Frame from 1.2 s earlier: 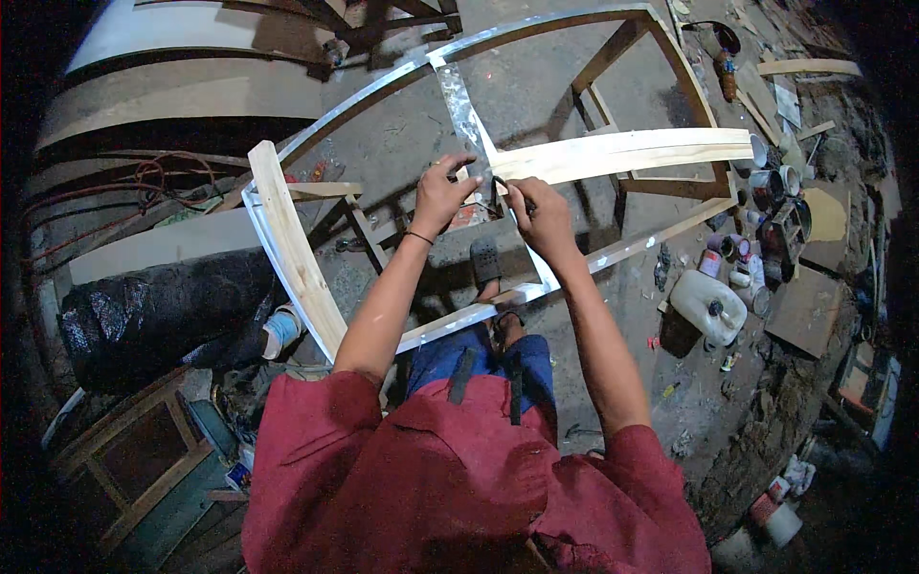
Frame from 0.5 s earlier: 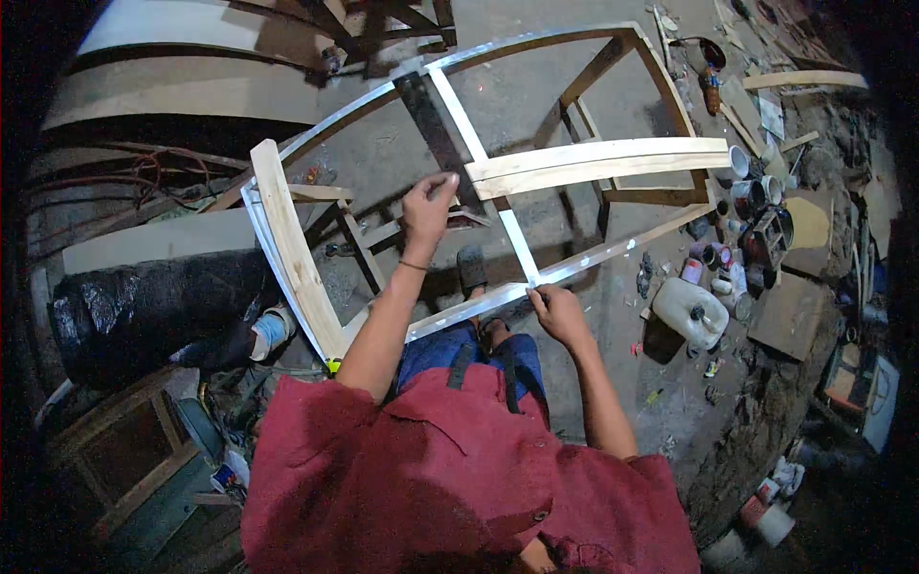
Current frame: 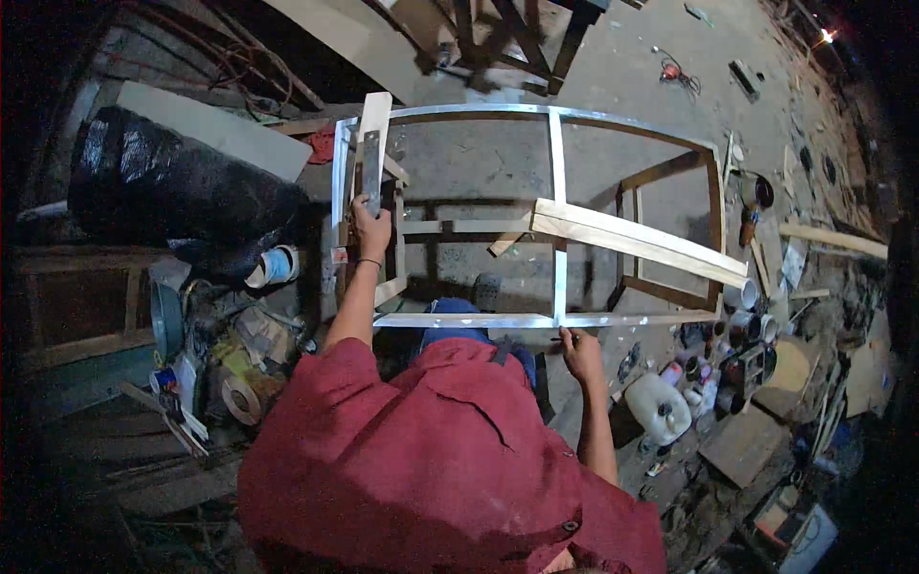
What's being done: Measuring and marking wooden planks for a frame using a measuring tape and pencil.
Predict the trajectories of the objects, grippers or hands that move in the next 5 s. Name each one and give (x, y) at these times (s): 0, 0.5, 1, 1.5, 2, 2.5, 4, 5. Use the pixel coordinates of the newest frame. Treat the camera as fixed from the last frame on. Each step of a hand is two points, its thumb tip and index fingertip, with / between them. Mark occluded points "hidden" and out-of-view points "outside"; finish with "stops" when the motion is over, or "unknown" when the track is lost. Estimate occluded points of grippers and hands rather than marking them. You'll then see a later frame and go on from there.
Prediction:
bundle of pale wooden planks: (642, 240) (642, 240) (642, 240) (640, 245) (637, 262) (640, 262) (801, 261) (755, 7)
metal try square: (369, 187) (357, 196) (352, 214) (352, 214) (352, 214) (352, 214) (352, 214) hidden
dark pencil: (560, 337) (565, 320) (647, 308) (663, 238) (659, 258) hidden hidden hidden
left hand: (383, 209)/(367, 195) (381, 215)/(356, 202) (605, 273)/(598, 262) (636, 247)/(633, 247) (623, 261)/(626, 273) (623, 267)/(620, 262) (801, 287)/(787, 267) outside
right hand: (562, 328)/(564, 334) (564, 317)/(567, 323) (646, 304)/(642, 306) (663, 247)/(659, 233) (662, 264)/(659, 239) (656, 279)/(654, 246) (795, 308)/(791, 291) (775, 180)/(773, 183)

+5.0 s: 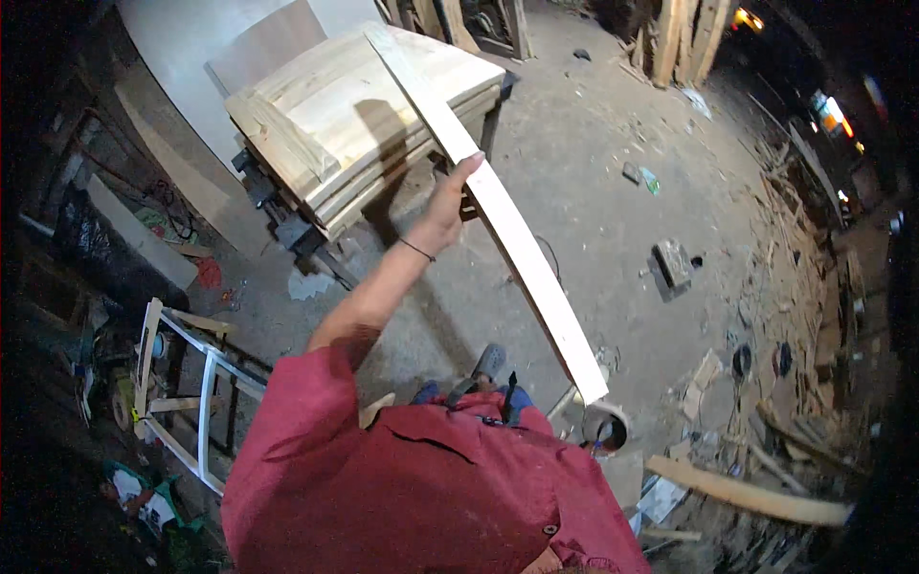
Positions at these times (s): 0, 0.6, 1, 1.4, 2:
bundle of pale wooden planks: (495, 208) (362, 108) (340, 123) (331, 96) (297, 114)
dark pencil: hidden (635, 301) (523, 149) (356, 83) (321, 98)
left hand: (476, 162)/(483, 171) (358, 62)/(315, 80) (337, 79)/(295, 91) (286, 117)/(255, 114) (288, 131)/(257, 135)
right hand: (559, 458)/(561, 457) (627, 301)/(623, 306) (513, 154)/(513, 156) (358, 87)/(357, 86) (323, 98)/(322, 93)

